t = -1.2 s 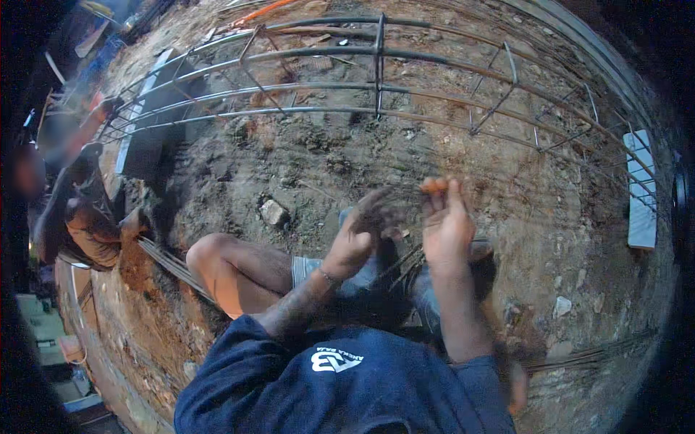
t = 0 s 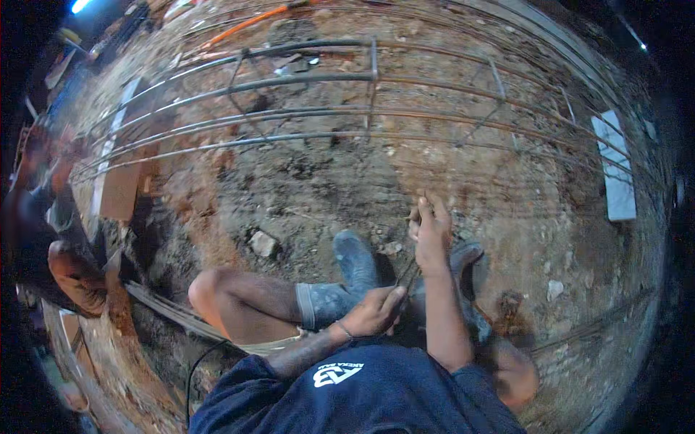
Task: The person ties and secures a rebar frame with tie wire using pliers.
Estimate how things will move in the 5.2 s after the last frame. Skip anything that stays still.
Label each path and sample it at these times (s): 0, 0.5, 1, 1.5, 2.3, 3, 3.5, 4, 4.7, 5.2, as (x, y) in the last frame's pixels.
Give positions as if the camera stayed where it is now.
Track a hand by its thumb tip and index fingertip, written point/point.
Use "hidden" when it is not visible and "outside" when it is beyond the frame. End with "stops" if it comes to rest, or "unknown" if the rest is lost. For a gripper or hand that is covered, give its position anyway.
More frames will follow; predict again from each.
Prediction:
thin tie wire piece: (416, 217) (376, 160) (375, 154) (375, 151) (366, 150) (360, 145) (358, 147) (364, 158) (365, 152) (364, 152)
left hand: (402, 291)/(398, 310) (368, 142)/(349, 119) (385, 148)/(371, 138) (363, 144)/(348, 128) (346, 168)/(345, 161) (340, 140)/(340, 135) (356, 131)/(348, 128) (355, 156)/(360, 142) (360, 146)/(358, 142) (355, 149)/(357, 144)
right hand: (421, 198)/(414, 198) (384, 160)/(378, 156) (391, 143)/(380, 145) (381, 145)/(378, 145) (371, 147)/(370, 147) (377, 149)/(370, 145) (367, 147)/(368, 143) (369, 170)/(365, 168) (373, 153)/(364, 152) (371, 148)/(367, 147)

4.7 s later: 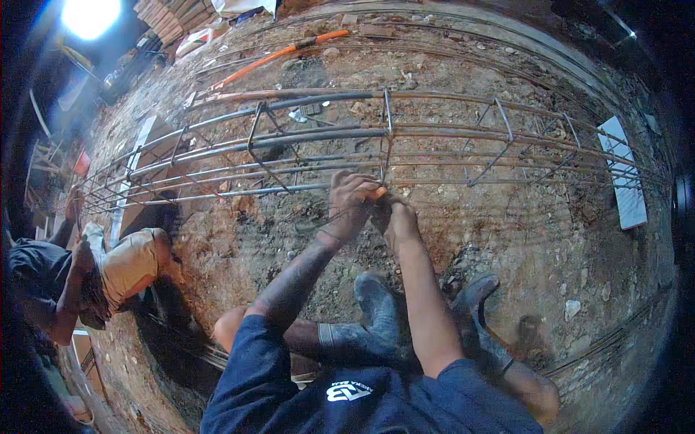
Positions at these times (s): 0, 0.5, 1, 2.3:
left hand: (378, 193)/(376, 189) (374, 195)/(375, 190) (325, 235)/(321, 223) (436, 301)/(431, 299)
right hand: (390, 197)/(381, 196) (388, 192)/(385, 192) (372, 188)/(379, 199) (435, 309)/(446, 300)

